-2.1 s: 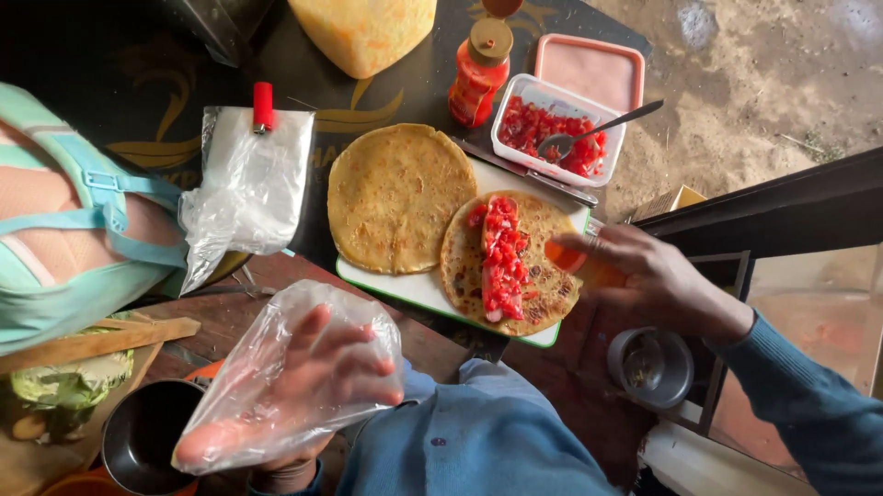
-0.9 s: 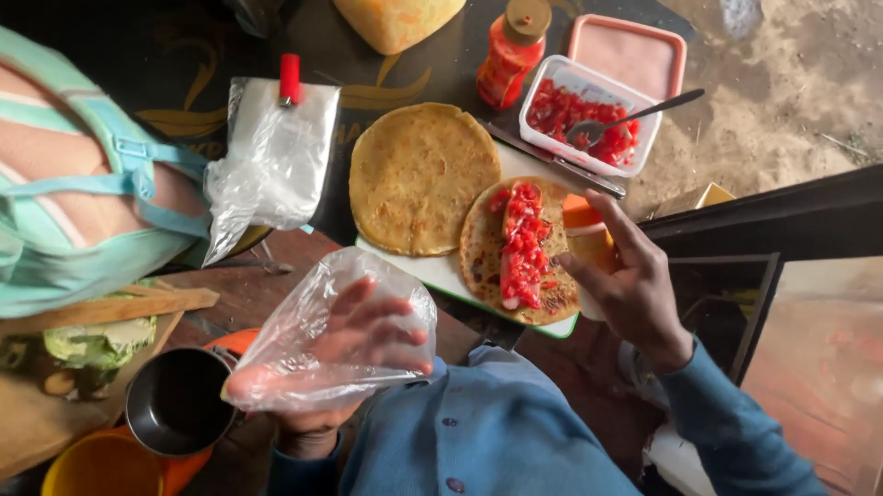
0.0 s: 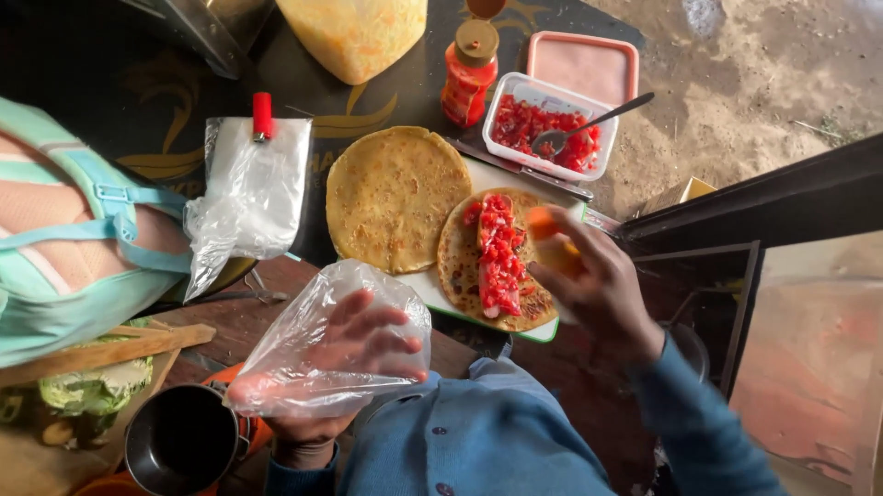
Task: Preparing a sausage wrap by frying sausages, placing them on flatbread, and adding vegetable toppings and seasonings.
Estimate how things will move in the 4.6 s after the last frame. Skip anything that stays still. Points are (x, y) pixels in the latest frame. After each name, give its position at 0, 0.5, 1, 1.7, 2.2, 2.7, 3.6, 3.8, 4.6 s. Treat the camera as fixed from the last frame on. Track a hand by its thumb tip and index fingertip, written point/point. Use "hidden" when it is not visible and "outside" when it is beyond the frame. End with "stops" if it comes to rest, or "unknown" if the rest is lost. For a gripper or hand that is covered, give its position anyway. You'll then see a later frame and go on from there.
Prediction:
orange-capped seasoning shaker: (556, 252) (539, 188) (546, 292) (548, 219) (394, 90) (367, 84) stops
red sauce bottle with gold flip cap: (469, 76) (469, 76) (469, 76) (469, 76) (469, 76) (469, 76) (589, 116) (583, 213) (596, 271)
left hand: (237, 397)/(369, 297) (234, 417)/(362, 305) (232, 407)/(359, 300) (235, 406)/(364, 303) (197, 434)/(324, 315) (132, 435)/(253, 314) (171, 435)/(289, 320) (184, 417)/(315, 308) (172, 434)/(295, 321)
right hand: (538, 269)/(556, 214) (522, 205)/(528, 148) (530, 311)/(539, 255) (522, 233)/(557, 175) (377, 102)/(404, 60) (413, 86)/(477, 64) (556, 135)/(600, 91) (568, 228)/(566, 182) (573, 265)/(548, 239)

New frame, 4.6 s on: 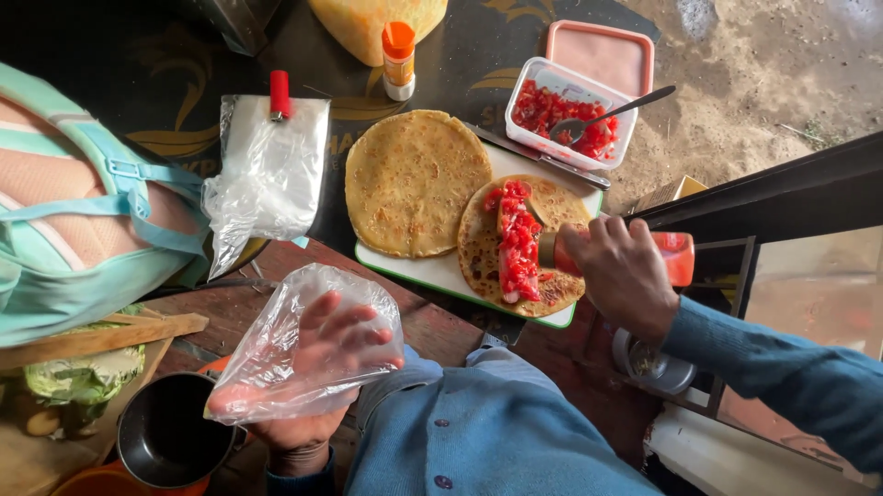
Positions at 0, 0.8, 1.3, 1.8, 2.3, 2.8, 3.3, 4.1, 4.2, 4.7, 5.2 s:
red sauce bottle with gold flip cap: (621, 256) (608, 238) (621, 233) (619, 278) (612, 260) (606, 206) (609, 201) (496, 42) (494, 53) stops
left hand: (219, 405)/(335, 297) (216, 397)/(337, 291) (237, 394)/(355, 290) (240, 383)/(360, 285) (235, 390)/(352, 292) (234, 401)/(351, 298) (240, 384)/(360, 284) (312, 385)/(387, 283) (332, 373)/(385, 276) (360, 278)/(372, 228) (358, 262)/(386, 253)
right hand: (595, 251)/(571, 225) (575, 228)/(563, 203) (587, 235)/(573, 214) (590, 269)/(575, 259) (583, 248)/(569, 235) (570, 200)/(560, 176) (574, 199)/(566, 171) (467, 41)/(514, 13) (463, 52)/(509, 23) (388, 329)/(381, 293) (392, 395)/(392, 397)

